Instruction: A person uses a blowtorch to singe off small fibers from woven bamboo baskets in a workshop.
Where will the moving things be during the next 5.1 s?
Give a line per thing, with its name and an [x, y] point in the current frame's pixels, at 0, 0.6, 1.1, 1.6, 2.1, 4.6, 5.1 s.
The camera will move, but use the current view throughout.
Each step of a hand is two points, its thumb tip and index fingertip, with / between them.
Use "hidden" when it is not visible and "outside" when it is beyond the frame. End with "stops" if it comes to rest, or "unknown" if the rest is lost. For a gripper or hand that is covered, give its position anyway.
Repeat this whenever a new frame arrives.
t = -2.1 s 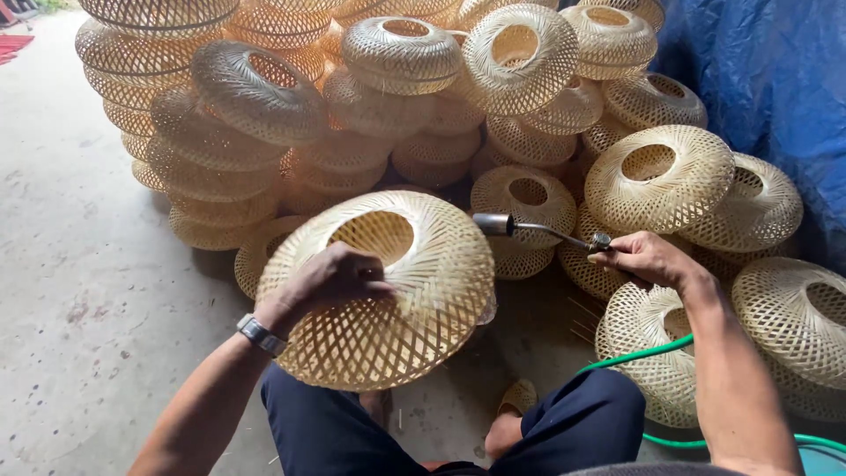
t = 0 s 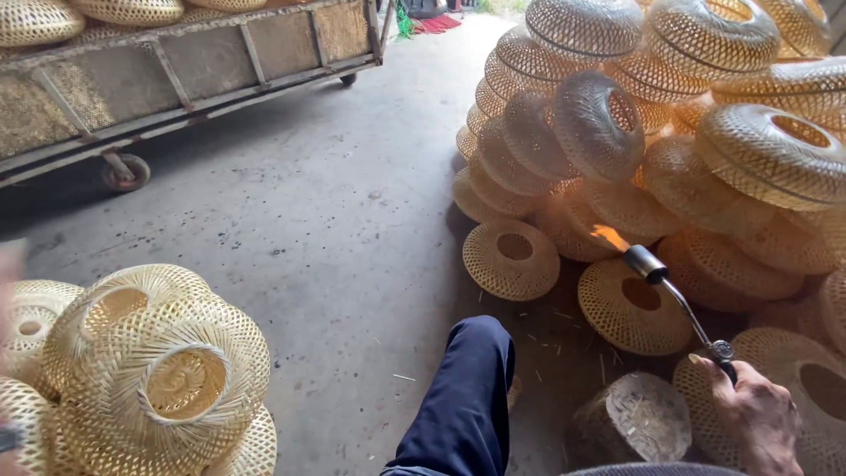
gas blowtorch with green hose: [687, 311] [761, 332] [837, 429] outside outside [760, 327] [758, 322]
left hand: [87, 297]/[101, 283] outside outside outside outside unknown
right hand: [703, 361]/[723, 375] [779, 419]/[798, 425] outside outside outside [758, 373]/[777, 390] [768, 368]/[784, 379]

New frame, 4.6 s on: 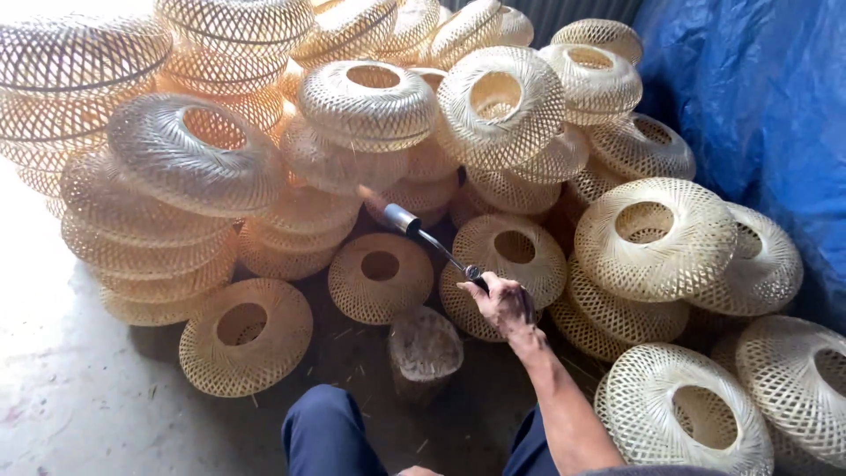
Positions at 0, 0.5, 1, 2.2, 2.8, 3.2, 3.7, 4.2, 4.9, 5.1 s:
gas blowtorch with green hose: [440, 247] [436, 245] [442, 221] [507, 203] [510, 211] [505, 231] [499, 294] [460, 270] [476, 261] [461, 271]
round woven bamboo basket: [368, 104] [368, 104] [368, 104] [367, 95] [388, 217] [417, 318] stops
right hand: [462, 289]/[480, 288] [464, 281]/[477, 277] [469, 258]/[481, 256] [517, 242]/[527, 241] [528, 248]/[545, 253] [528, 277]/[546, 274] [531, 314]/[554, 318] [479, 284]/[504, 282] [491, 282]/[516, 283] [477, 286]/[501, 285]

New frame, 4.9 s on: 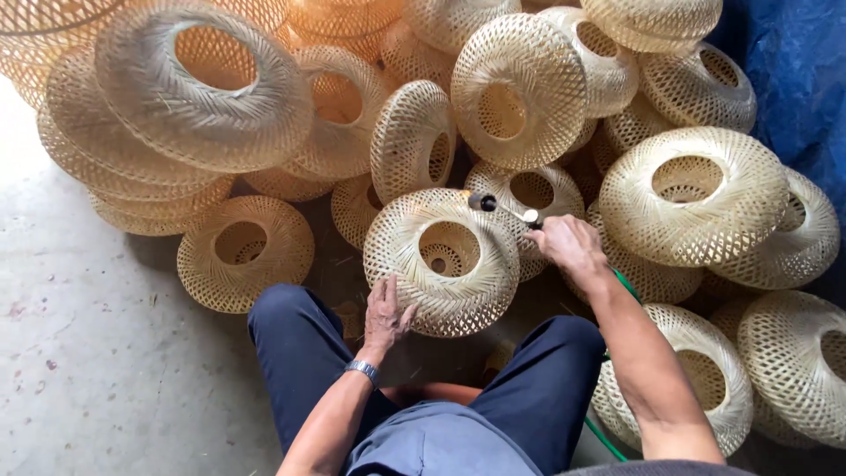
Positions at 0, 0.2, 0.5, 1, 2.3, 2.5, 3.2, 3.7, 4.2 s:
gas blowtorch with green hose: [510, 212] [493, 220] [467, 217] [463, 218] [460, 225] [502, 208] [527, 243] [511, 235] [515, 232]
left hand: [416, 304]/[392, 272] [411, 300]/[374, 272] [410, 301]/[369, 275] [406, 294]/[369, 274] [404, 293]/[363, 280] [401, 294]/[363, 280] [484, 312]/[467, 273] [449, 324]/[453, 267] [455, 332]/[454, 278]
right hand: [525, 236]/[549, 240] [510, 239]/[533, 240] [482, 235]/[497, 232] [490, 237]/[510, 237] [485, 241]/[504, 240] [513, 226]/[536, 225] [548, 265]/[574, 273] [532, 253]/[553, 257] [530, 254]/[552, 257]

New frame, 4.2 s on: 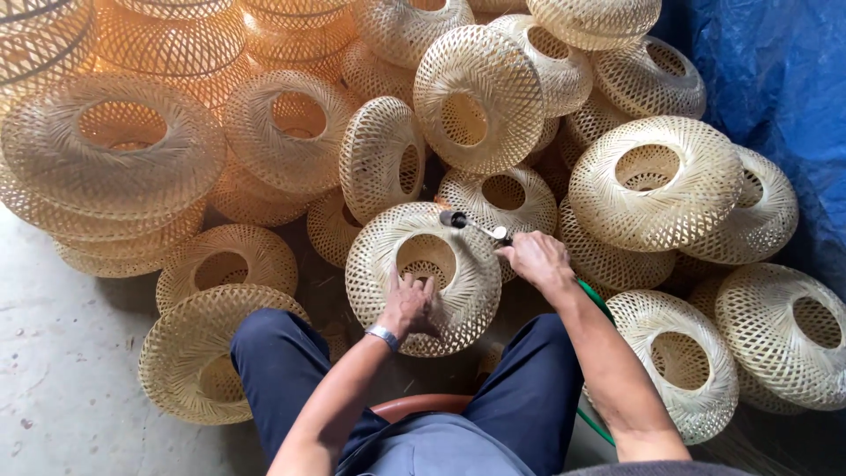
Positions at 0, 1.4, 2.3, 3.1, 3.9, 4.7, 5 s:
gas blowtorch with green hose: [481, 229] [490, 221] [488, 244] [496, 250] [508, 240] [483, 239] [472, 241]
round woven bamboo basket: [423, 278] [411, 280] [416, 281] [415, 276] [407, 276] stops
left hand: [435, 334]/[428, 280] [440, 317]/[435, 273] [531, 296]/[533, 269] [463, 319]/[444, 280] [421, 315]/[417, 284] [423, 318]/[423, 270] [410, 336]/[419, 279]
right hand: [498, 249]/[519, 249] [505, 252]/[529, 260] [528, 300]/[537, 297] [517, 276]/[542, 281] [519, 261]/[546, 269] [503, 262]/[528, 267] [494, 262]/[517, 264]

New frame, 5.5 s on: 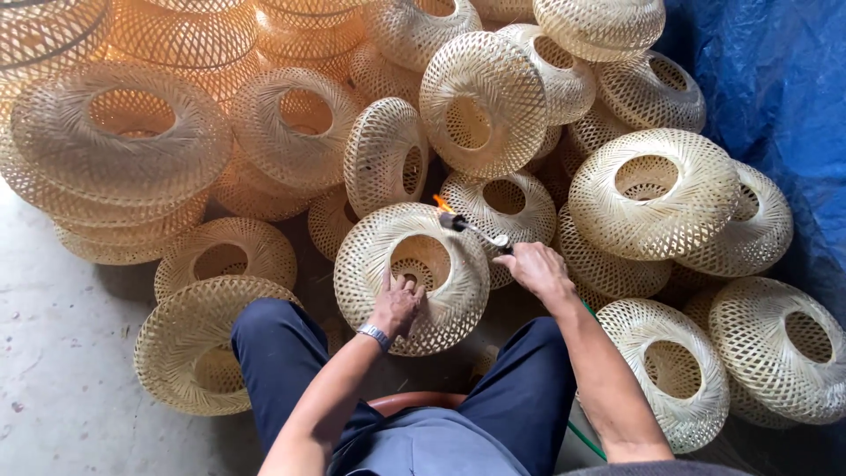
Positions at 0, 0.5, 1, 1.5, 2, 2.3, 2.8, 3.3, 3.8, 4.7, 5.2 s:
gas blowtorch with green hose: [481, 234] [456, 238] [454, 260] [440, 275] [445, 274] [443, 271] [448, 272] [452, 269] [443, 281] [447, 275] [436, 278]
left hand: [414, 313]/[425, 279] [413, 329]/[428, 276] [407, 331]/[416, 270] [415, 307]/[425, 279] [423, 308]/[433, 280] [416, 330]/[417, 277] [407, 311]/[416, 284] [405, 330]/[407, 291] [410, 333]/[412, 288] [426, 323]/[419, 279] [424, 335]/[416, 281]
right hand: [495, 257]/[518, 260] [476, 257]/[497, 257] [480, 279]/[497, 286] [462, 303]/[473, 301] stops

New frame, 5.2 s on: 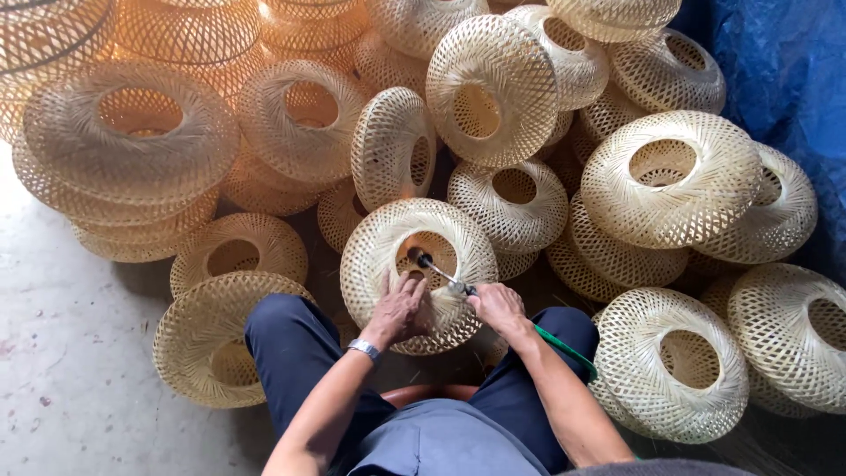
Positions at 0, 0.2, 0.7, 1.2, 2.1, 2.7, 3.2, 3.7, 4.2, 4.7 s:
gas blowtorch with green hose: [443, 274] [450, 262] [447, 276] [438, 281] [452, 247] [475, 235] [466, 245] [457, 243] [451, 256] [478, 264]
round woven bamboo basket: [419, 275] [417, 276] [416, 271] [412, 287] [392, 233] [413, 213] [414, 218] [423, 223] [450, 226] [439, 233]
left hand: [431, 331]/[422, 277] [437, 332]/[427, 287] [417, 295]/[418, 285] [408, 309]/[411, 300] [436, 306]/[429, 287] [415, 284]/[417, 271] [413, 288]/[421, 269] [403, 289]/[408, 278] [415, 298]/[421, 283] [421, 308]/[429, 291]
right hand: [470, 296]/[481, 293] [470, 292]/[480, 290] [469, 301]/[479, 298] [468, 305]/[476, 297] [475, 265]/[480, 266] [503, 258]/[506, 258] [489, 269]/[507, 271] [487, 270]/[503, 272] [481, 278]/[492, 280] [505, 293]/[518, 295]

